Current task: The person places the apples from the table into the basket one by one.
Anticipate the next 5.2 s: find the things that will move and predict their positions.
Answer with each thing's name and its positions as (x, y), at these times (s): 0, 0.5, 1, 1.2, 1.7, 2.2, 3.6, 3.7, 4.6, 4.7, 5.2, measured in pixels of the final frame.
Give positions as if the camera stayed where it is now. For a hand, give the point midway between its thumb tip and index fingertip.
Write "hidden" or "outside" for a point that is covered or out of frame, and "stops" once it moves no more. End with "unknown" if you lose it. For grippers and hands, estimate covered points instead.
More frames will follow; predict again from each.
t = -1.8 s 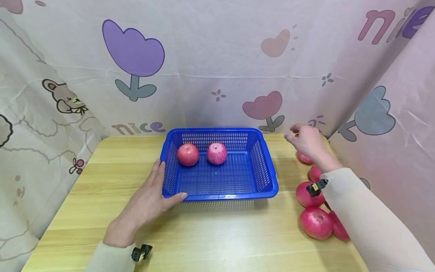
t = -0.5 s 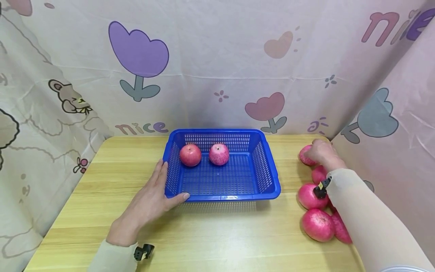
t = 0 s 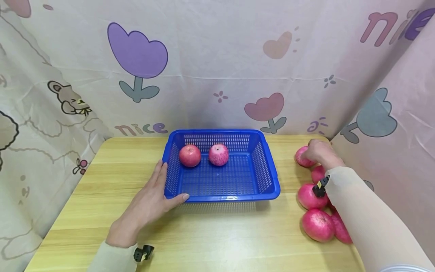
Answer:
pink streaked apple: (305, 156) (303, 156) (302, 156) (301, 154) (300, 149) (289, 135) (246, 150) (245, 151) (243, 155) stops
right hand: (303, 155) (300, 152) (299, 152) (298, 151) (295, 146) (285, 131) (238, 148) (237, 150) (236, 153) stops

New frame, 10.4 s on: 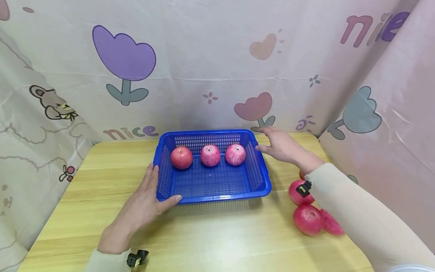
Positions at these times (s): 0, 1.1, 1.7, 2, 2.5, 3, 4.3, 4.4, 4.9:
red apple: (302, 193) (302, 193) (302, 193) (302, 193) (295, 188) (291, 184) (291, 182) (291, 181) (291, 176)
right hand: (254, 139) (295, 167) (298, 187) (297, 190) (291, 184) (286, 179) (286, 179) (286, 178) (286, 173)

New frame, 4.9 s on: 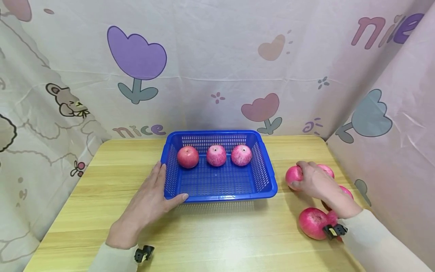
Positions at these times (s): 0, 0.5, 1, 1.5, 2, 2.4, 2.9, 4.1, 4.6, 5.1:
red apple: (298, 178) (297, 169) (291, 155) (267, 145) (236, 148) (218, 154) (209, 160) (202, 169) stops
right hand: (293, 175) (292, 167) (286, 152) (261, 143) (228, 147) (211, 151) (200, 160) (191, 169) stops

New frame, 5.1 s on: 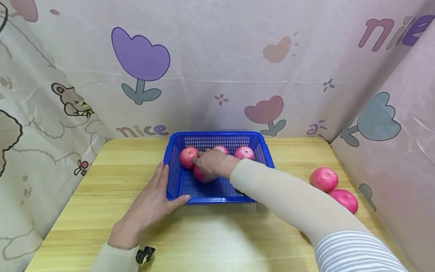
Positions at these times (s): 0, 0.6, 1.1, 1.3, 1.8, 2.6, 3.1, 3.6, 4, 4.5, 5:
right hand: (192, 172) (196, 170) (197, 171) (198, 171) (199, 170) (220, 156) (218, 152) (216, 150) (218, 149) (221, 146) (240, 144)

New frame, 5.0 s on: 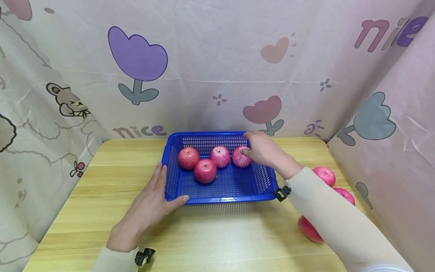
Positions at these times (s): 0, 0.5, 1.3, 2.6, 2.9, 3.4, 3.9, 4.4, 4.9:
red apple: (315, 227) (315, 227) (315, 227) (312, 216) (307, 205) (303, 196) (303, 193) (302, 175) (284, 156)
right hand: (239, 144) (265, 148) (300, 178) (303, 211) (300, 203) (296, 195) (297, 192) (298, 174) (278, 155)

